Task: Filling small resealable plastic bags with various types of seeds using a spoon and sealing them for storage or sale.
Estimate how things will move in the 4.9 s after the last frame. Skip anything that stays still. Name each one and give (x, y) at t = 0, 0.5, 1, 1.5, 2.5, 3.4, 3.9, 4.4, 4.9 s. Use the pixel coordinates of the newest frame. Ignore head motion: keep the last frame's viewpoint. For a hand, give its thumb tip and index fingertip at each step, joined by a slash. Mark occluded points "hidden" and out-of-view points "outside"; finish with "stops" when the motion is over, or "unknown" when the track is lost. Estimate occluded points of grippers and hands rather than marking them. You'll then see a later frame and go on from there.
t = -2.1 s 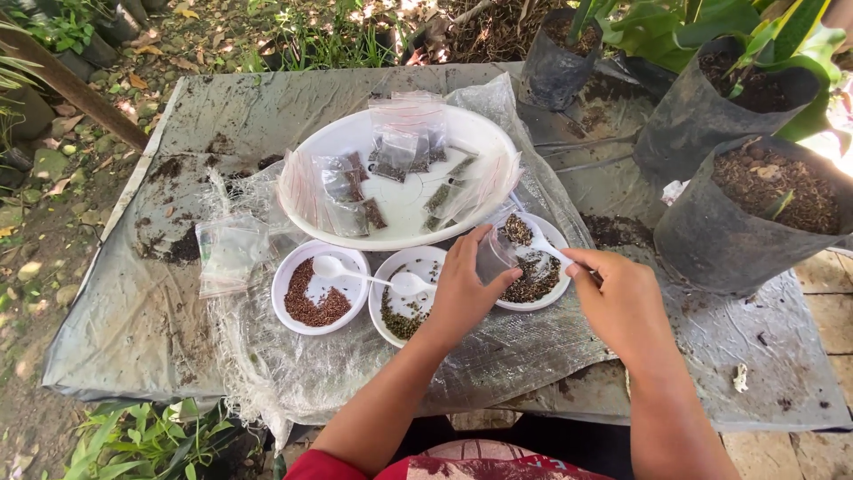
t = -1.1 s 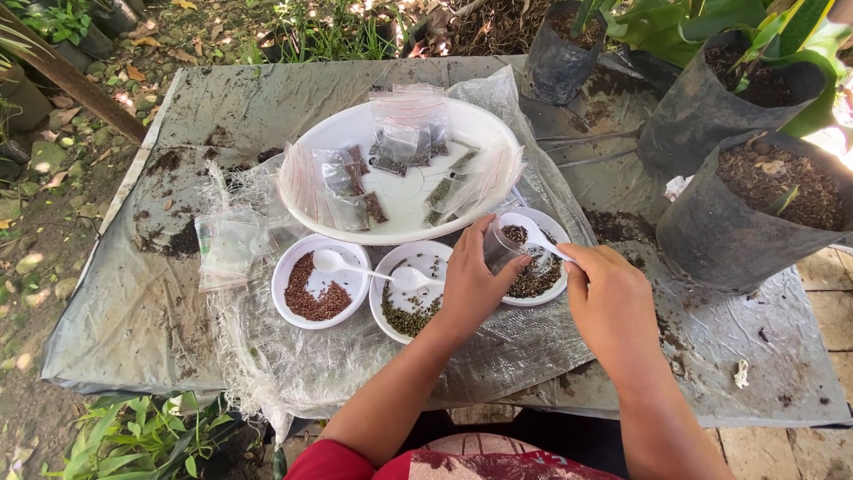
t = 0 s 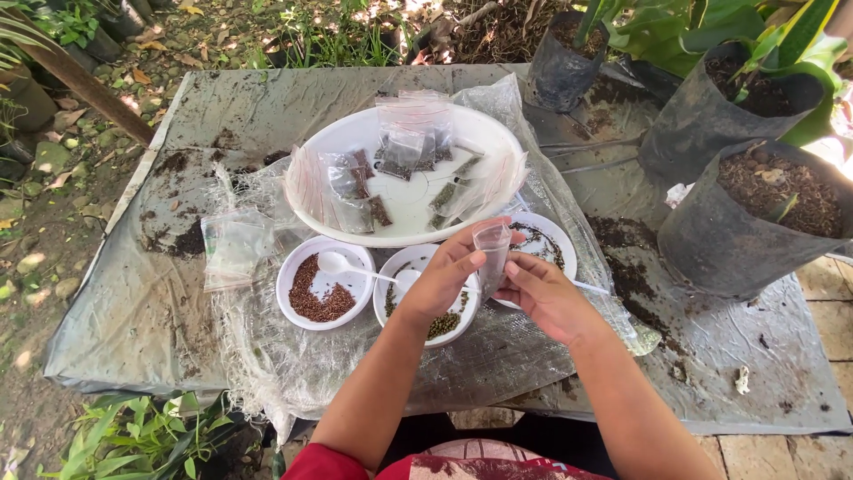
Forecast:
small zip bag of dark mixed seeds: (490, 259) (460, 208) (412, 198) (393, 191) (400, 198) (393, 208) (393, 219) (389, 225) (384, 221)
left hand: (488, 258)/(506, 220) (451, 228)/(451, 209) (407, 223)/(405, 214) (382, 211)/(392, 211) (408, 226)/(404, 216) (392, 215)/(393, 214) (400, 223)/(400, 223) (399, 221)/(403, 225) (382, 208)/(393, 231)
right hand: (505, 268)/(490, 260) (471, 223)/(464, 224) (425, 215)/(420, 218) (412, 212)/(408, 205) (422, 222)/(420, 219) (408, 218)/(406, 209) (407, 218)/(405, 219) (400, 220)/(401, 220) (399, 215)/(399, 216)

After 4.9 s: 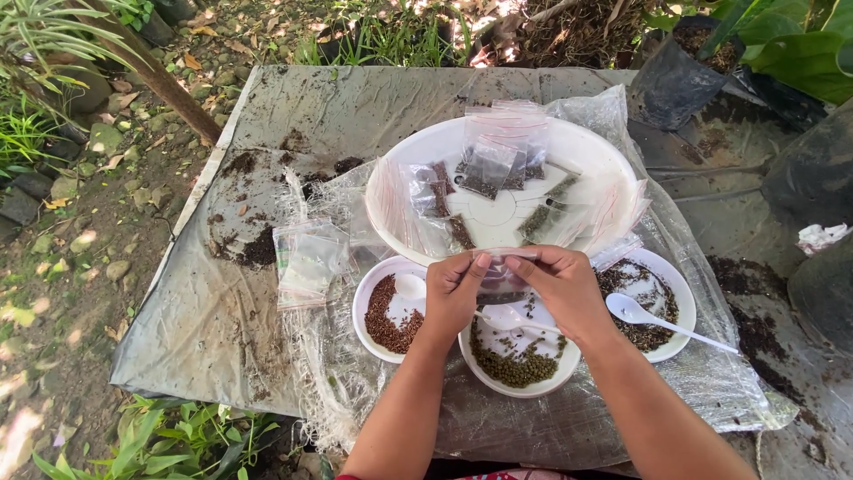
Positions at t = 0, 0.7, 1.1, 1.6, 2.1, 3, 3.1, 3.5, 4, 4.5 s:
small zip bag of dark mixed seeds: (503, 273) (490, 253) (513, 186) (524, 167) stops
small zip bag for reddish-brown seeds: hidden hidden hidden hidden hidden (291, 260) (291, 260) (320, 232) (341, 220) (375, 190)
spare empty zip bag: hidden hidden hidden hidden hidden hidden hidden (310, 229) (326, 232) (310, 251)
left hand: (487, 250)/(497, 276) (461, 240)/(468, 239) (426, 240)/(412, 220) (424, 242)/(411, 223) (400, 245)/(393, 225) (327, 272)/(316, 262) (324, 274)/(323, 261) (342, 252)/(318, 245) (339, 246)/(331, 230) (329, 245)/(296, 276)
right hand: (505, 258)/(501, 257) (512, 247)/(514, 240) (527, 206)/(522, 184) (515, 189)/(519, 172) (421, 231)/(402, 204) (326, 255)/(315, 254) (330, 251)/(317, 247) (353, 225)/(330, 218) (365, 238)/(347, 222) (412, 200)/(401, 180)

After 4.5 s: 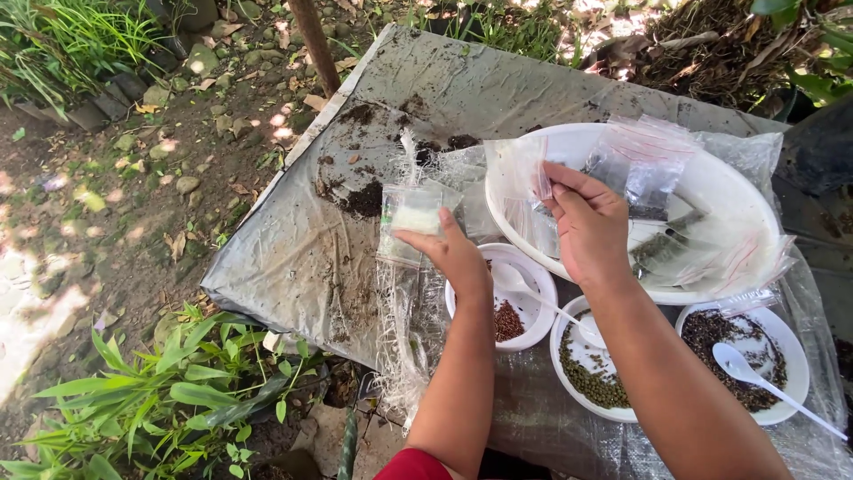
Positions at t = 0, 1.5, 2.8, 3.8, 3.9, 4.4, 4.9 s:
small zip bag for reddish-brown seeds: (522, 171) (587, 233) (624, 237) (616, 246) (633, 268) (625, 278) (635, 292)
left hand: (449, 212)/(400, 234) (608, 264)/(574, 197) (563, 234)/(550, 193) (623, 284)/(596, 223) (650, 316)/(632, 238) (640, 305)/(633, 243) (651, 320)/(643, 253)
right hand: (555, 191)/(549, 167) (608, 237)/(591, 223) (636, 252)/(633, 231) (645, 261)/(649, 246) (639, 275)/(636, 256) (640, 276)/(629, 259) (666, 283)/(654, 268)

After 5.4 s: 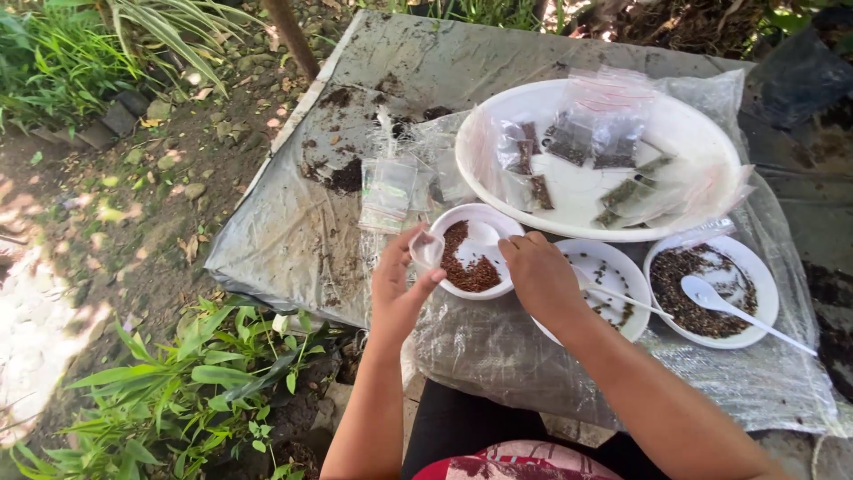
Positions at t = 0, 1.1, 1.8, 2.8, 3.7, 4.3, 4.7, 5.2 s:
white plastic spoon: (496, 241) (469, 258) (497, 235) (487, 244) stops
small zip bag for reddish-brown seeds: (425, 256) (416, 273) (444, 247) (449, 239) (482, 219) (476, 194) (563, 141) (572, 144)
left hand: (451, 271)/(426, 227) (422, 266)/(418, 237) (465, 264)/(437, 222) (439, 241)/(447, 198) (450, 232)/(462, 215) (457, 211)/(471, 199) (567, 173)/(555, 144) (570, 171)/(561, 153)
right hand: (513, 266)/(505, 252) (480, 260)/(481, 257) (513, 241)/(505, 232) (477, 237)/(466, 230) (493, 234)/(488, 231) (511, 227)/(507, 211) (573, 180)/(579, 167) (586, 174)/(585, 163)

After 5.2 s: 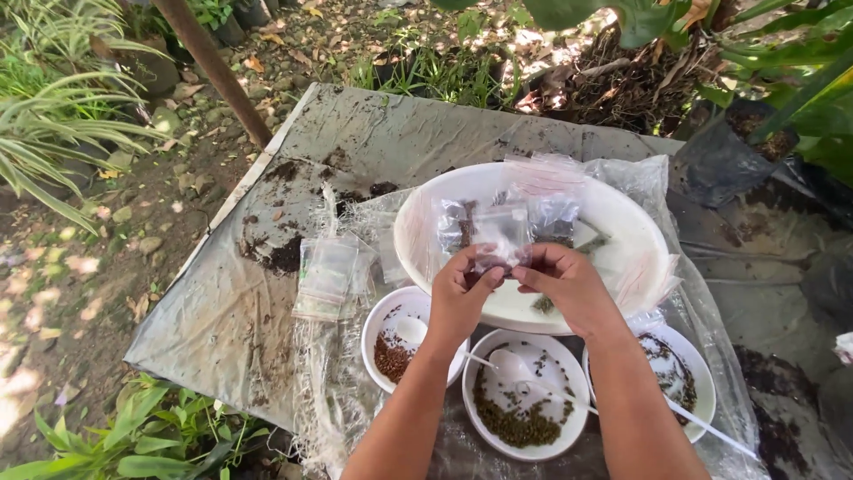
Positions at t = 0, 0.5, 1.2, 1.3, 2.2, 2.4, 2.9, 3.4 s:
small zip bag for reddish-brown seeds: (501, 240) (502, 281) (510, 281) (510, 279) (487, 294) (515, 296) (515, 293) (537, 287)
left hand: (499, 269)/(491, 248) (489, 278)/(504, 257) (486, 268)/(511, 246) (482, 264)/(513, 242) (456, 262)/(482, 226) (472, 268)/(507, 240) (467, 265)/(499, 235) (502, 284)/(515, 256)
right hand: (516, 271)/(516, 257) (523, 288)/(518, 282) (530, 292)/(492, 289) (562, 259)/(569, 209) (543, 314)/(489, 312) (552, 270)/(526, 234) (520, 297)/(529, 272) (549, 300)/(532, 274)

